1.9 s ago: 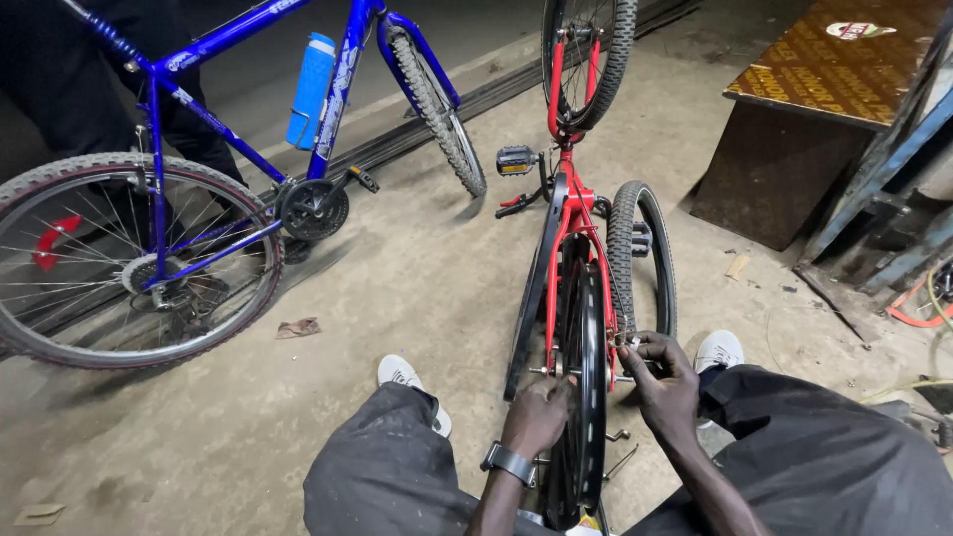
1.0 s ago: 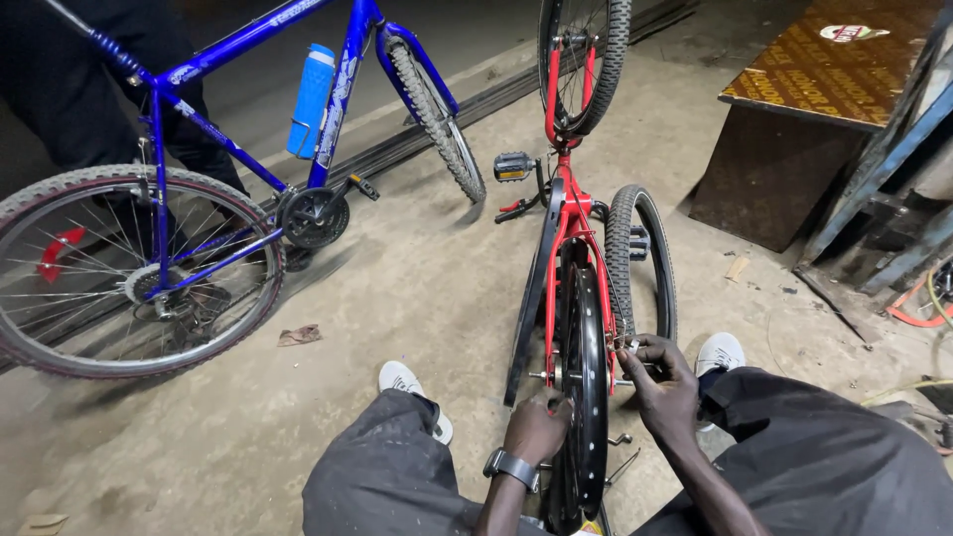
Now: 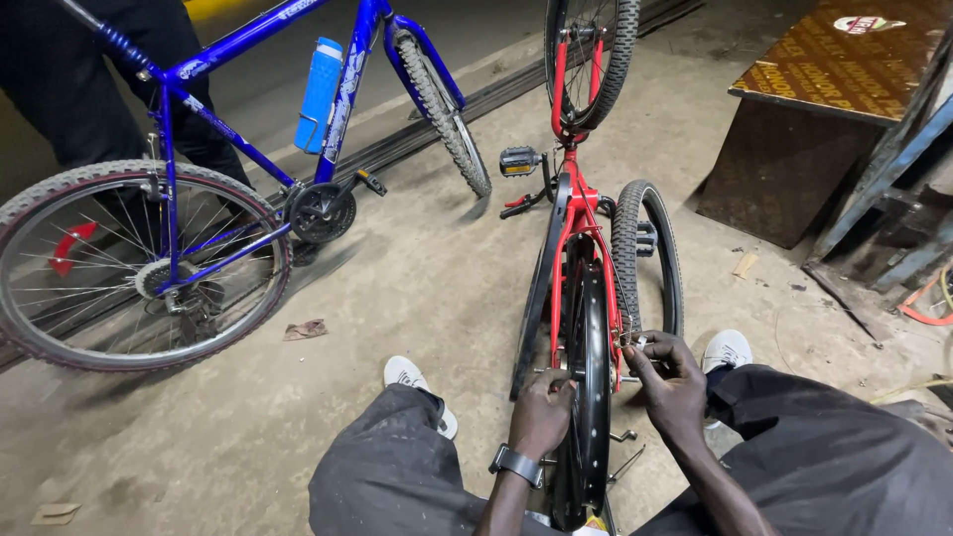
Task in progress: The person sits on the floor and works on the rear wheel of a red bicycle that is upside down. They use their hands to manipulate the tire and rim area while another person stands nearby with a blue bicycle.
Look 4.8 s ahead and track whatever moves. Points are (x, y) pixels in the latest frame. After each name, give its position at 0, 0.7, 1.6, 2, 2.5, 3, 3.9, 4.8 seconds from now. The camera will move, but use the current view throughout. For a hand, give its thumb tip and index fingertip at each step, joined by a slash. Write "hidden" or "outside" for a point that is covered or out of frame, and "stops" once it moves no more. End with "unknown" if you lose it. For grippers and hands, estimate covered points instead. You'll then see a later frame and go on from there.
black bicycle wheel rim without tire: (591, 384) (592, 383) (591, 372) (592, 357) (591, 391) (590, 367) (596, 388) (593, 389)
left hand: (572, 381)/(570, 377) (577, 382)/(578, 379) (577, 381)/(590, 384) (574, 372)/(578, 367) (577, 378)/(583, 372) (580, 374)/(591, 367) (580, 375)/(586, 359) (568, 366)/(585, 367)

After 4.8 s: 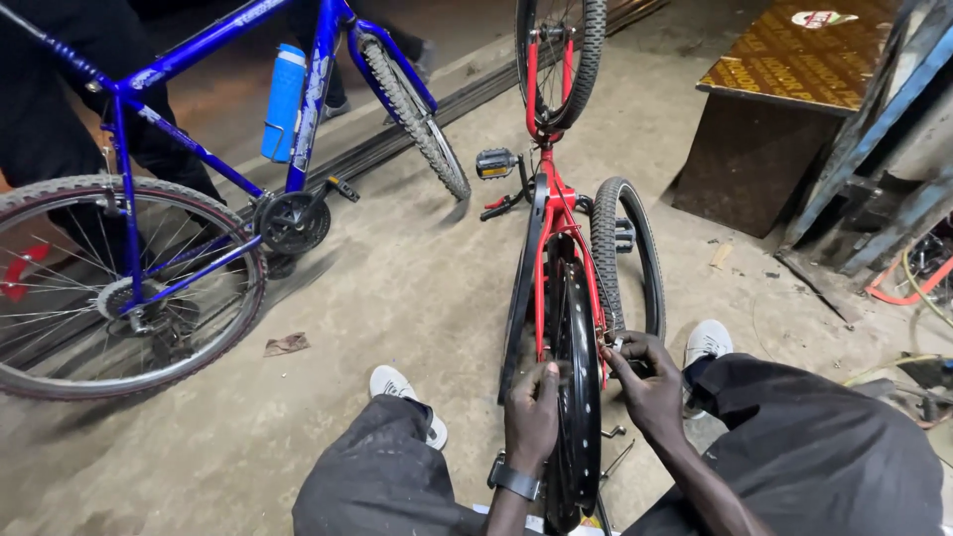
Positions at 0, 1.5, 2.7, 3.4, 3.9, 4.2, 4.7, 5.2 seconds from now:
left hand: (551, 365)/(568, 365) (546, 365)/(549, 345) (576, 381)/(567, 343) (577, 381)/(572, 351) (576, 380)/(574, 364) (583, 385)/(568, 343) (576, 379)/(569, 346) (565, 371)/(553, 333)

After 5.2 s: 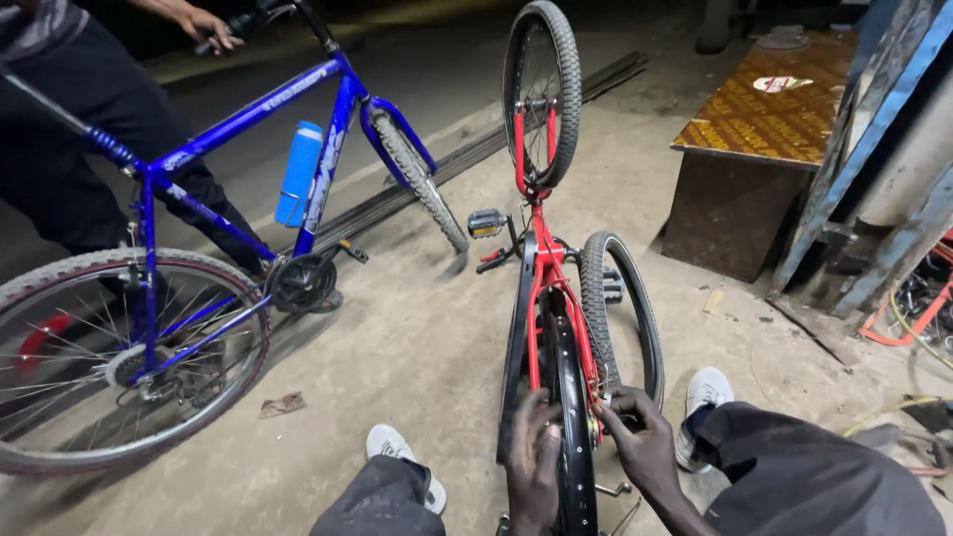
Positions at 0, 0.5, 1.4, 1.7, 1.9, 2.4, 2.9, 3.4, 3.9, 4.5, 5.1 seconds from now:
black bicycle wheel rim without tire: (572, 429) (568, 425) (572, 430) (569, 421) (570, 421) (570, 423) (569, 421) (569, 415) (573, 419) (565, 385) (572, 427)
left hand: (555, 427)/(543, 389) (566, 430)/(545, 385) (573, 429)/(548, 393) (570, 432)/(550, 389) (567, 433)/(552, 392) (567, 433)/(561, 399) (569, 437)/(560, 395) (569, 435)/(557, 399) (577, 435)/(564, 398) (570, 429)/(569, 401) (570, 428)/(558, 396)
right hand: (599, 407)/(606, 417) (617, 396)/(622, 410) (606, 404)/(610, 415) (608, 402)/(615, 415) (605, 408)/(610, 421) (594, 414)/(604, 430) (595, 414)/(604, 427) stops

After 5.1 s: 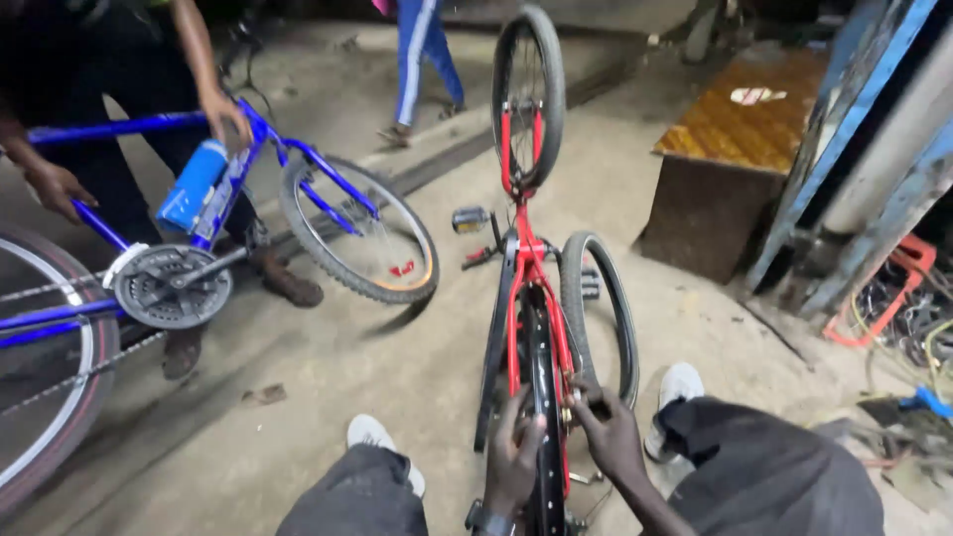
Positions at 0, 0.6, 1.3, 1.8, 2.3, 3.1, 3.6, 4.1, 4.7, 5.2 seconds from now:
black bicycle wheel rim without tire: (542, 417) (546, 433) stops
left hand: (540, 418)/(531, 388) (536, 423)/(542, 411) (529, 418)/(537, 404) (528, 421)/(535, 394) (535, 418)/(535, 387) (540, 420)/(543, 394) (528, 417)/(534, 391) (558, 432)/(541, 392) (560, 439)/(538, 395) (567, 441)/(548, 403)

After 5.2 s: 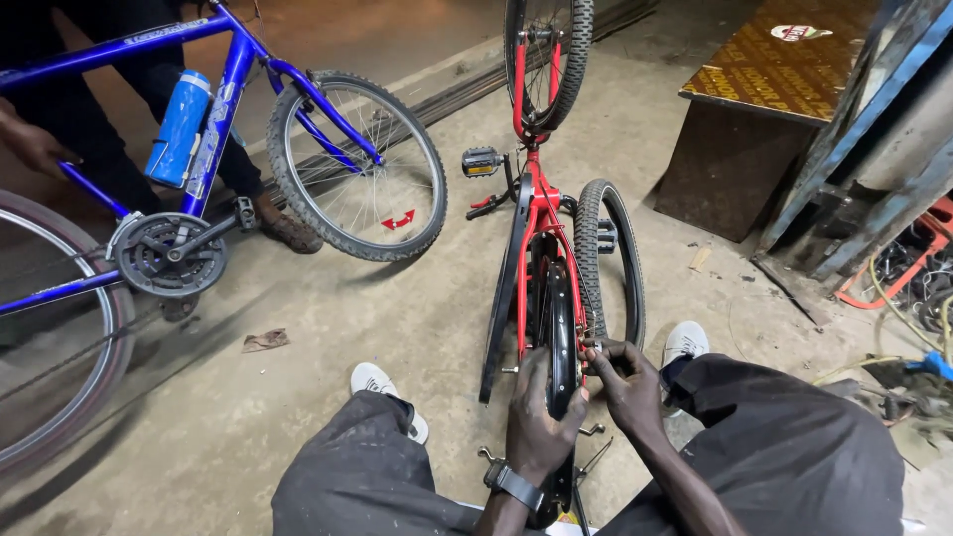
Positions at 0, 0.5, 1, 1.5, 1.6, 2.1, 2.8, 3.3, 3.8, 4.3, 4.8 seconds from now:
left hand: (582, 390)/(562, 350) (583, 392)/(566, 350) (584, 394)/(567, 350) (566, 383)/(548, 344) (551, 377)/(547, 342) (548, 374)/(547, 343) (556, 374)/(552, 348) (557, 386)/(552, 357) (555, 382)/(551, 350) (555, 372)/(551, 344) (556, 365)/(555, 340)
right hand: (590, 353)/(596, 360) (590, 353)/(599, 361) (591, 352)/(596, 360) (591, 352)/(598, 360) (592, 352)/(597, 360) (592, 353)/(597, 360) (591, 352)/(596, 361) (587, 353)/(592, 362) (588, 353)/(593, 355) (600, 352)/(609, 345) (572, 321)/(573, 305)

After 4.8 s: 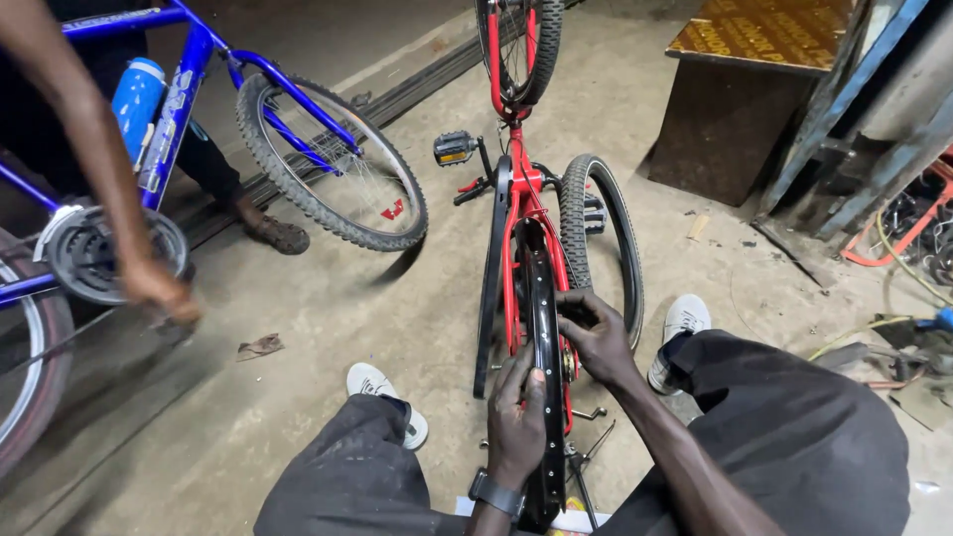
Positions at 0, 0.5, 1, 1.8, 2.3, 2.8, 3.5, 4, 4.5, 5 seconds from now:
black bicycle wheel rim without tire: (543, 369) (552, 353) (550, 349) (542, 370) (543, 358) (541, 353) (543, 358) stops
left hand: (535, 372)/(534, 342) (537, 363)/(536, 335) (536, 361)/(536, 336) (533, 363)/(537, 340) (535, 364)/(532, 337) (535, 362)/(534, 335) (535, 361)/(519, 322) (535, 365)/(527, 332) (535, 362)/(533, 336) (536, 364)/(537, 338)
right hand: (554, 318)/(555, 300) (552, 311)/(558, 294) (556, 306)/(556, 294) (554, 306)/(549, 295) (551, 306)/(546, 297) (550, 292)/(538, 287) (538, 315)/(541, 302) (553, 300)/(546, 287) (547, 327)/(550, 304) (550, 309)/(536, 314)

